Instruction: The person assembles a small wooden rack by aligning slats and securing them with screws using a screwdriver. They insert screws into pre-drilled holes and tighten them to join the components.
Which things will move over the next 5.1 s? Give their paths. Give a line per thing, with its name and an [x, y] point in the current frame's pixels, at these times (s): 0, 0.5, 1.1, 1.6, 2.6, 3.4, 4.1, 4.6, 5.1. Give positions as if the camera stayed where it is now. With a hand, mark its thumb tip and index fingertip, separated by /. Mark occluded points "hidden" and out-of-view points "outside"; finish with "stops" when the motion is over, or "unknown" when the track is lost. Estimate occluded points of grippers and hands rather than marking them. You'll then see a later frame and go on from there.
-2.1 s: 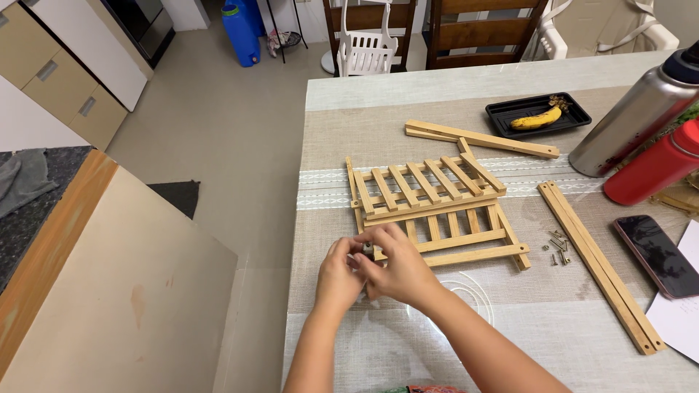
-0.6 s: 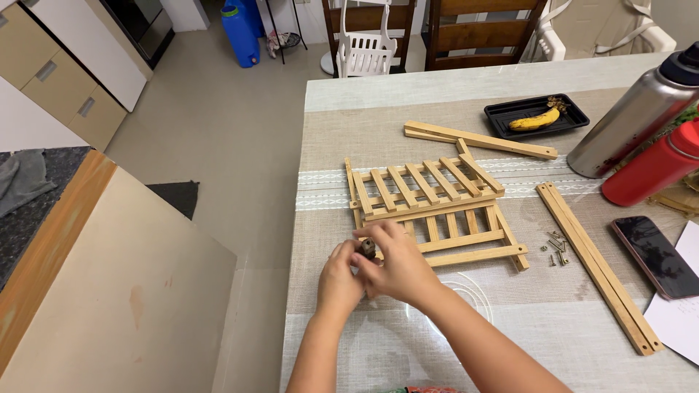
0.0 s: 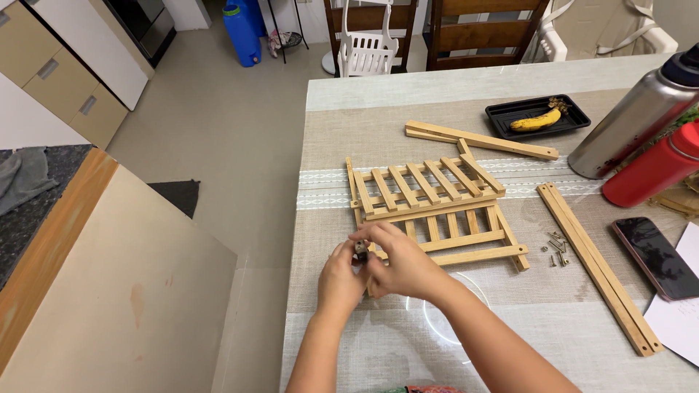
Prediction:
small black-handled screwdriver: [360, 250] [367, 250] [359, 250] [365, 248] [360, 252] [363, 249] [375, 254] [357, 253] [363, 247]
left hand: [371, 263]/[361, 246] [373, 262]/[363, 241] [376, 255]/[359, 243] [375, 254]/[357, 243] [384, 245]/[367, 255] [382, 261]/[366, 235] [379, 264]/[381, 244] [380, 246]/[368, 245] [375, 256]/[366, 238]
right hand: [366, 259]/[356, 239] [361, 256]/[365, 239] [389, 259]/[375, 236] [389, 278]/[380, 263] [376, 282]/[375, 258] [369, 271]/[367, 260] [375, 275]/[375, 267] [371, 279]/[372, 258] [375, 278]/[377, 267]

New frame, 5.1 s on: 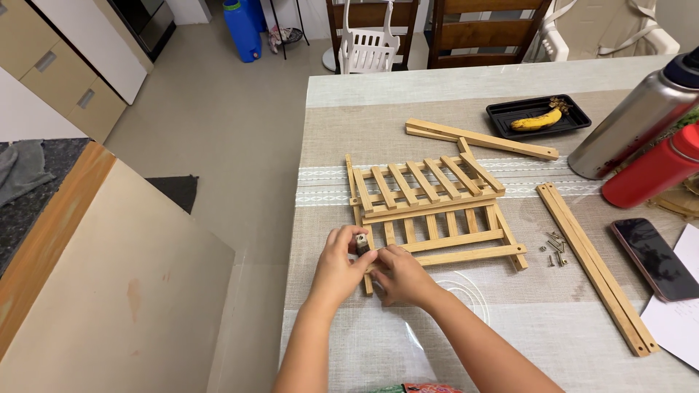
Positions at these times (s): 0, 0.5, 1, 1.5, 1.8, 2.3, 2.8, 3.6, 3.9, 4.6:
small black-handled screwdriver: [362, 245] [359, 249] [361, 254] [374, 245] [371, 248] [375, 244] [376, 251] [366, 241] [363, 250] [368, 236]
left hand: [374, 254]/[365, 235] [382, 255]/[367, 240] [387, 251]/[362, 249] [378, 261]/[370, 246] [382, 257]/[362, 253] [375, 255]/[375, 225] [387, 253]/[369, 246] [374, 252]/[358, 218] [373, 250]/[367, 237] [380, 253]/[372, 238]
right hand: [373, 276]/[375, 265] [374, 279]/[373, 263] [373, 283]/[374, 264] [372, 280]/[373, 259] [372, 282]/[375, 261] [373, 275]/[378, 270] [377, 289]/[375, 267] [365, 244]/[373, 227] [371, 256]/[362, 241] [362, 250]/[360, 236]

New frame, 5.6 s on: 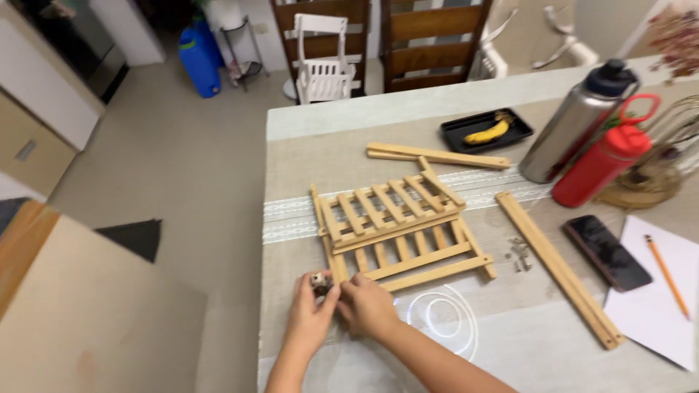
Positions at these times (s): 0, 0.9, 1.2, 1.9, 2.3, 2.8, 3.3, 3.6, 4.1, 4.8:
small black-handled screwdriver: [320, 285] [318, 287] [306, 284] [338, 344] [339, 349] stops
left hand: [339, 281]/[327, 267] [335, 287]/[322, 280] [323, 280]/[308, 276] [338, 316]/[317, 319] [340, 301]/[330, 274] [338, 296]/[342, 294] [335, 300]/[334, 294] [340, 302]/[329, 292] [344, 303]/[329, 294] [331, 312]/[324, 305]
right hand: [338, 301]/[343, 290] [338, 304]/[341, 295] [338, 302]/[337, 298] [341, 298]/[338, 294] [358, 302]/[338, 283] [426, 294]/[413, 282] [425, 303]/[416, 290] [420, 312]/[408, 297] [412, 295]/[399, 282] [393, 298]/[379, 286]

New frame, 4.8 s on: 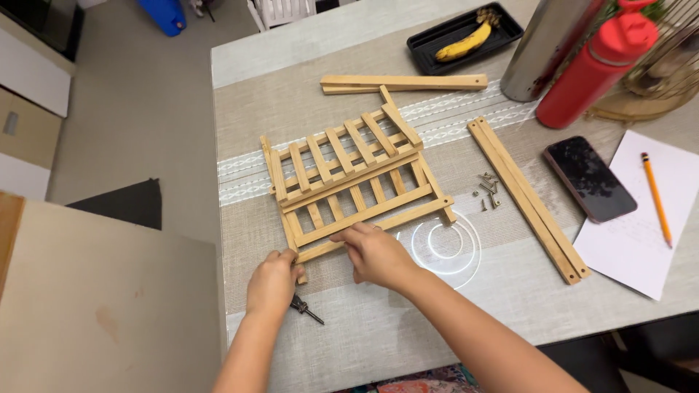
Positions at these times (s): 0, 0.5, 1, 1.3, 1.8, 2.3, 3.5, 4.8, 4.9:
left hand: [297, 265]/[290, 260] [298, 267]/[302, 261] [305, 255]/[299, 251] [301, 253]/[303, 247] [305, 249]/[304, 244] [314, 251]/[300, 242] [303, 256]/[289, 241] stops
right hand: [349, 250]/[336, 239] [319, 259]/[309, 248] [326, 255]/[313, 239] [330, 230]/[323, 210] [344, 246]/[333, 226] [341, 244]/[334, 226] [294, 261]/[282, 246] [288, 248]/[286, 246] [284, 248]/[287, 242]

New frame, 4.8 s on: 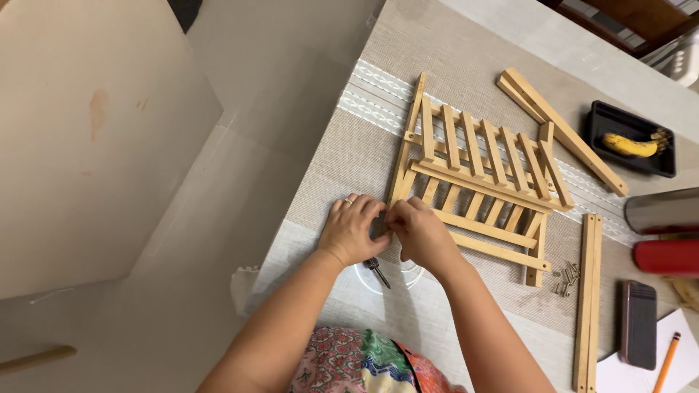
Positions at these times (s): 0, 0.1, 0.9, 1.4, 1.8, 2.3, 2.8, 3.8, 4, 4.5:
small metal screw: [389, 223] [393, 218] [390, 213] [389, 212] [388, 212] [387, 212] [391, 209] [426, 227] [508, 260] [564, 297]
left hand: [387, 235]/[382, 211] [387, 234]/[380, 210] [389, 228]/[383, 210] [389, 227]/[380, 209] [389, 229]/[380, 209] [388, 228]/[380, 209] [387, 230]/[377, 210] [383, 225]/[376, 209] [372, 222]/[365, 202] [376, 231]/[384, 214]
right hand: [392, 224]/[390, 220] [388, 222]/[393, 217] [392, 220]/[398, 213] [390, 219]/[388, 211] [387, 222]/[392, 210] [387, 221]/[391, 211] [386, 221]/[395, 209] [428, 234]/[433, 228] [505, 265]/[511, 265] [562, 304]/[572, 306]

